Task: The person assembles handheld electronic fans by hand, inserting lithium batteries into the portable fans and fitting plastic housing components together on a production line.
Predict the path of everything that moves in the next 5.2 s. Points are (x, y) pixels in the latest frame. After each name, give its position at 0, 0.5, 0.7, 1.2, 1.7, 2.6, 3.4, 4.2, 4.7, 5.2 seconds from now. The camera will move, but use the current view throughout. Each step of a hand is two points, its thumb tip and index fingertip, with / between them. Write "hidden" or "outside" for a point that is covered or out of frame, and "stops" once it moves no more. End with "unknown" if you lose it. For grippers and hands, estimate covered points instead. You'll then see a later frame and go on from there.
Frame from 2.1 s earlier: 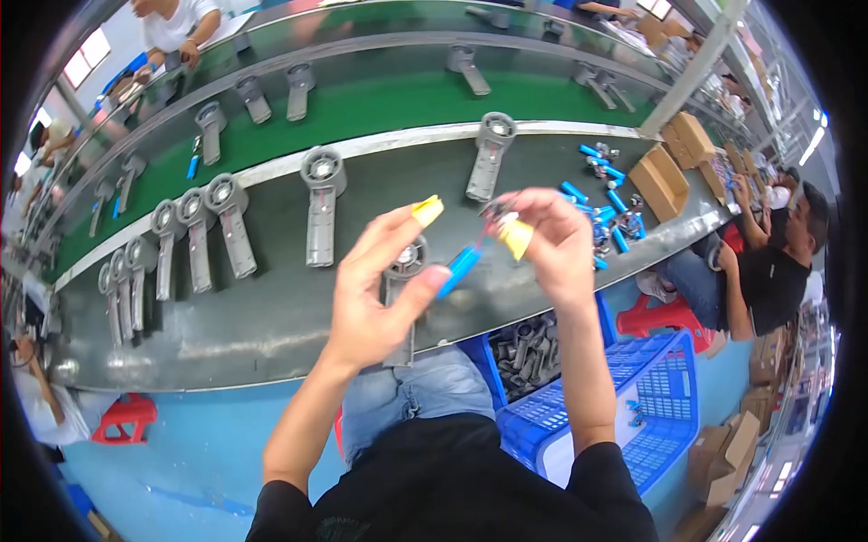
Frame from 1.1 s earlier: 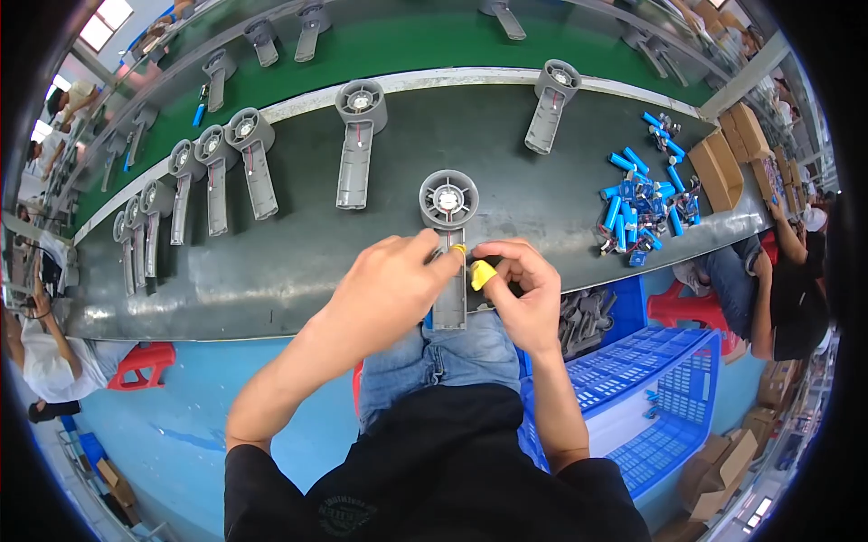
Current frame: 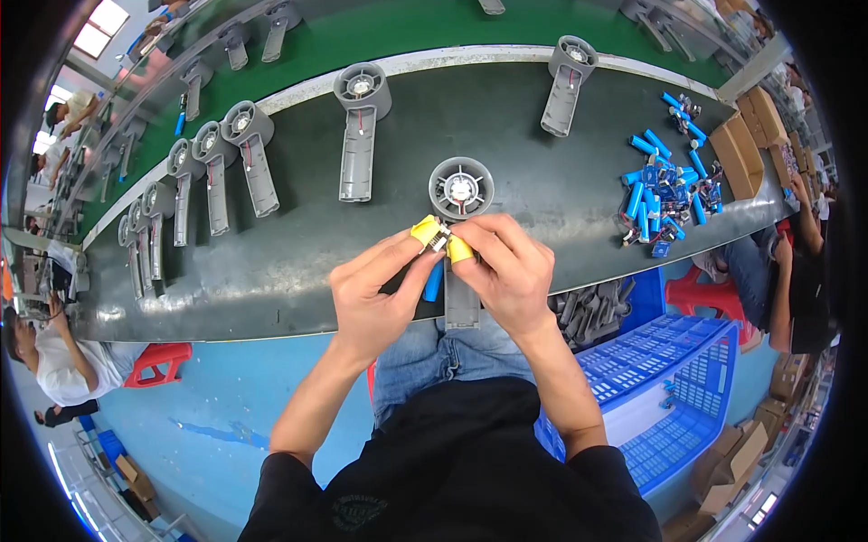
grey fan housing: (461, 224) (461, 224) (461, 224) (461, 224) (461, 224) (356, 28) (249, 33) stops
blue battery with circuit board: (434, 274) (434, 269) (434, 268) (434, 269) (435, 269) (323, 78) (222, 67) stops
grey fan housing: (235, 46) (235, 46) (235, 46) (235, 46) (235, 46) (235, 46) (177, 85) (363, 151) (428, 197) (427, 209)
grey fan housing: (278, 31) (278, 31) (278, 31) (278, 31) (278, 31) (278, 31) (203, 69) (472, 89) (488, 98) (488, 98)
left hand: (427, 254)/(427, 228) (432, 254)/(439, 232) (429, 257)/(440, 231) (428, 254)/(435, 228) (425, 251)/(435, 232) (325, 24)/(337, 17) (207, 90)/(183, 94) (392, 249)/(363, 184) (451, 273)/(406, 211) (452, 286)/(410, 225)
right hand: (457, 246)/(461, 231) (460, 245)/(463, 227) (457, 248)/(459, 230) (458, 249)/(462, 233) (460, 244)/(464, 233) (401, 47)/(402, 23) (221, 86)/(237, 92) (511, 138)/(505, 131) (697, 136)/(695, 127) (660, 114)/(661, 100)

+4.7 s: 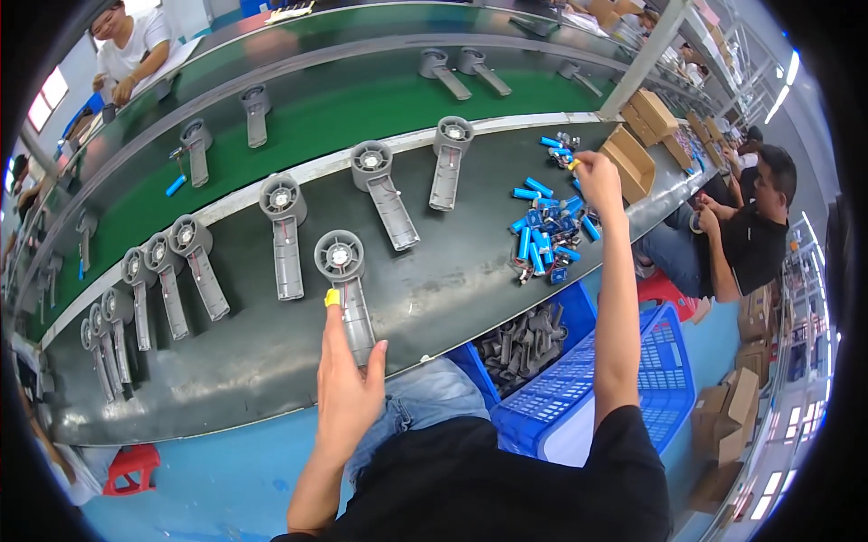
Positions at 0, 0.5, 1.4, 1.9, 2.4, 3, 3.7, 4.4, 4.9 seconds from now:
blue battery with circuit board: (559, 152) (546, 154) (516, 231) (467, 261) (459, 296) (453, 289) (382, 323) (330, 326) (327, 316)
blue battery with circuit board: (551, 142) (544, 160) (526, 205) (492, 232) (466, 239) stops
left hand: (380, 343)/(333, 301) (384, 354)/(339, 311) (374, 337)/(363, 315) (469, 273)/(458, 256) (454, 274)/(453, 267) (444, 262)/(448, 249) (385, 333)/(371, 297) (336, 322)/(332, 316) (333, 326)/(319, 293)
right hand: (579, 164)/(576, 157) (544, 155)/(543, 142) (543, 198)/(527, 189) (514, 228)/(496, 226) (498, 247)/(494, 232) (487, 278)/(477, 242) (413, 335)/(395, 289) (367, 316)/(351, 306) (365, 315)/(357, 303)

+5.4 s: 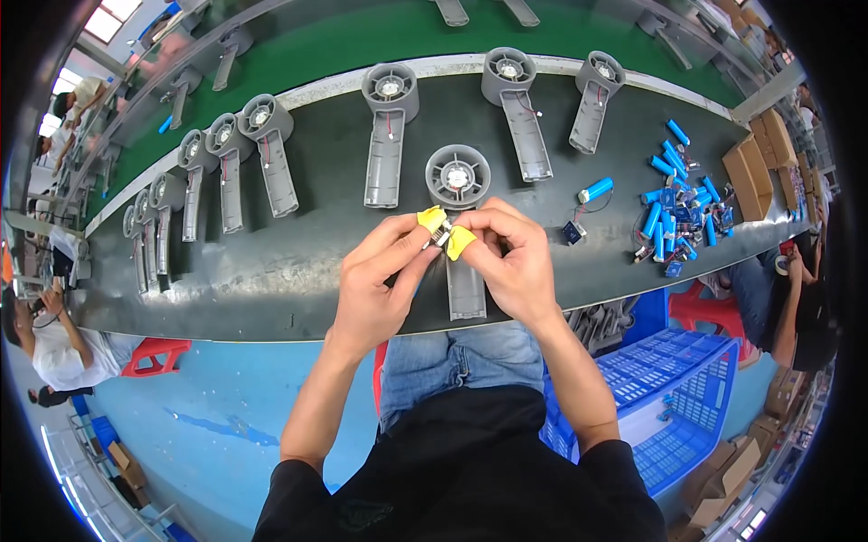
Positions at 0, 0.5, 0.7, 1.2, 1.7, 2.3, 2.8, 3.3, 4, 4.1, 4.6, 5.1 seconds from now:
grey fan housing: (461, 217) (461, 217) (461, 217) (461, 217) (461, 217) (461, 217) (461, 217) (436, 201) (240, 51) (226, 56) stops
grey fan housing: (228, 57) (228, 57) (228, 57) (228, 57) (228, 57) (228, 57) (228, 57) (228, 57) (174, 89) (179, 94) (189, 52) (451, 216)
blue battery with circuit board: (439, 237) (426, 279) (428, 282) (426, 284) (423, 288) (429, 286) (428, 282) (410, 271) (209, 89) stops
left hand: (428, 253)/(435, 222) (425, 254)/(428, 234) (427, 254)/(430, 233) (428, 252)/(432, 232) (424, 258)/(432, 239) (428, 257)/(439, 235) (423, 255)/(431, 235) (388, 202)/(405, 167) (194, 91)/(171, 92) (184, 111)/(167, 107) (175, 119)/(164, 88) (459, 291)/(444, 245)
right hand: (463, 246)/(454, 233) (455, 246)/(460, 230) (458, 249)/(461, 233) (454, 245)/(457, 229) (455, 248)/(457, 232) (456, 250)/(461, 235) (458, 254)/(458, 239) (458, 249)/(477, 181) (282, 52)/(287, 37) (296, 38)/(300, 22) (628, 133)/(618, 120) (592, 257)/(576, 220)

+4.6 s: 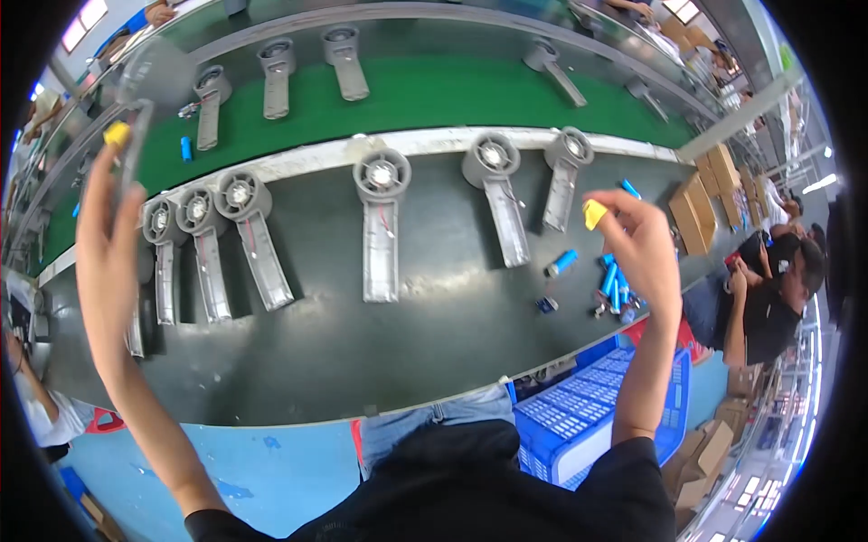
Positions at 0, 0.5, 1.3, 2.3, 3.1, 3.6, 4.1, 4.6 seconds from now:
grey fan housing: (147, 108) (442, 309) (449, 321) stops
blue battery with circuit board: (560, 266) (559, 266) (398, 353) (401, 347) (424, 364) (427, 366) (427, 367) (432, 389)
left hand: (133, 196)/(117, 151) (448, 369)/(433, 331) (412, 352)/(412, 329) (424, 332)/(423, 321) (414, 336)/(417, 306) (417, 342)/(417, 324) (420, 341)/(419, 327) (420, 345)/(424, 332)
right hand: (596, 215)/(585, 200) (558, 319)/(546, 294) (483, 340)/(471, 320) (443, 328)/(435, 316) (447, 328)/(443, 315) (445, 331)/(448, 318) (443, 329)/(451, 321) (442, 339)/(450, 325)

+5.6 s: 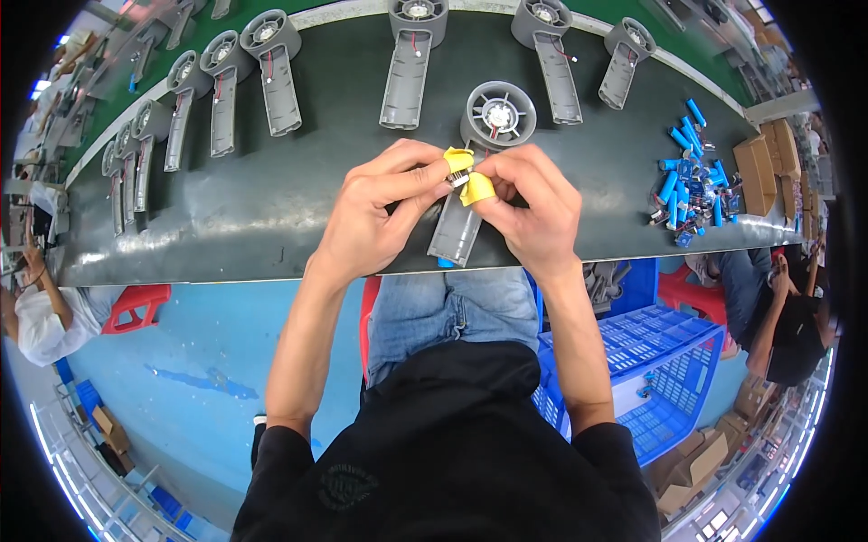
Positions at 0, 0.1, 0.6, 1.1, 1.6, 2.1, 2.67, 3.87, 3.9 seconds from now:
grey fan housing: (480, 160) (480, 160) (480, 160) (480, 160) (480, 160) (482, 161) outside outside outside
blue battery with circuit board: (446, 255) (446, 256) (441, 250) (437, 261) (436, 258) (442, 245) (294, 0) (191, 12) (191, 12)
grey fan housing: (158, 36) (158, 36) (158, 36) (158, 36) (158, 36) (158, 36) (158, 36) (108, 43) (110, 30)
grey fan housing: (194, 11) (194, 11) (194, 11) (194, 11) (194, 11) (194, 11) (194, 11) (124, 38) (129, 27)
left hand: (442, 191)/(455, 167) (443, 190)/(457, 167) (434, 184)/(443, 159) (435, 167)/(440, 162) (444, 166)/(438, 154) (437, 178)/(437, 153) outside (130, 66)/(117, 74) (135, 57)/(119, 67)
right hand: (473, 186)/(482, 172) (474, 186)/(484, 171) (470, 184)/(475, 168) (460, 187)/(464, 170) (462, 185)/(467, 165) (473, 211)/(483, 194) outside outside outside

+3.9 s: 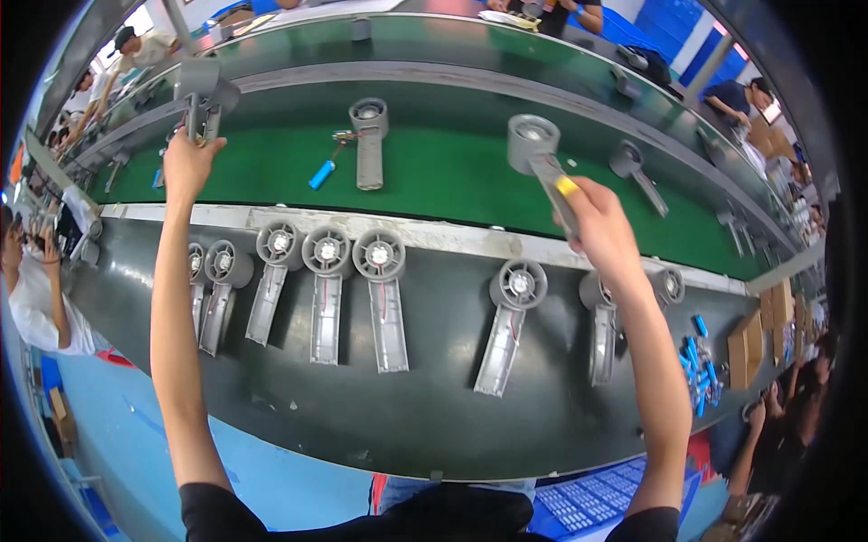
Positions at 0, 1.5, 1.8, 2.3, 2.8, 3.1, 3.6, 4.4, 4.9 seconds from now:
grey fan housing: (193, 98) (463, 291) stops
grey fan housing: (213, 104) (526, 421) stops
grey fan housing: (544, 165) (564, 325) stops
blue battery with circuit board: (700, 325) (706, 307) (726, 314) (732, 348) (663, 425) (513, 484) (501, 462) stops
left hand: (213, 147)/(192, 146) (517, 479)/(500, 434) (506, 461)/(506, 446) (543, 464)/(543, 459) (607, 456)/(615, 430) (539, 471)/(552, 440) (524, 457)/(527, 450) (510, 451)/(515, 440) (509, 446)/(514, 433)
right hand: (557, 182)/(545, 191) (708, 321)/(711, 314) (726, 332)/(728, 323) (740, 360)/(733, 350) (665, 452)/(657, 421) (589, 459)/(597, 438) (536, 452)/(542, 442) (529, 444)/(539, 435) (530, 441)/(541, 435)

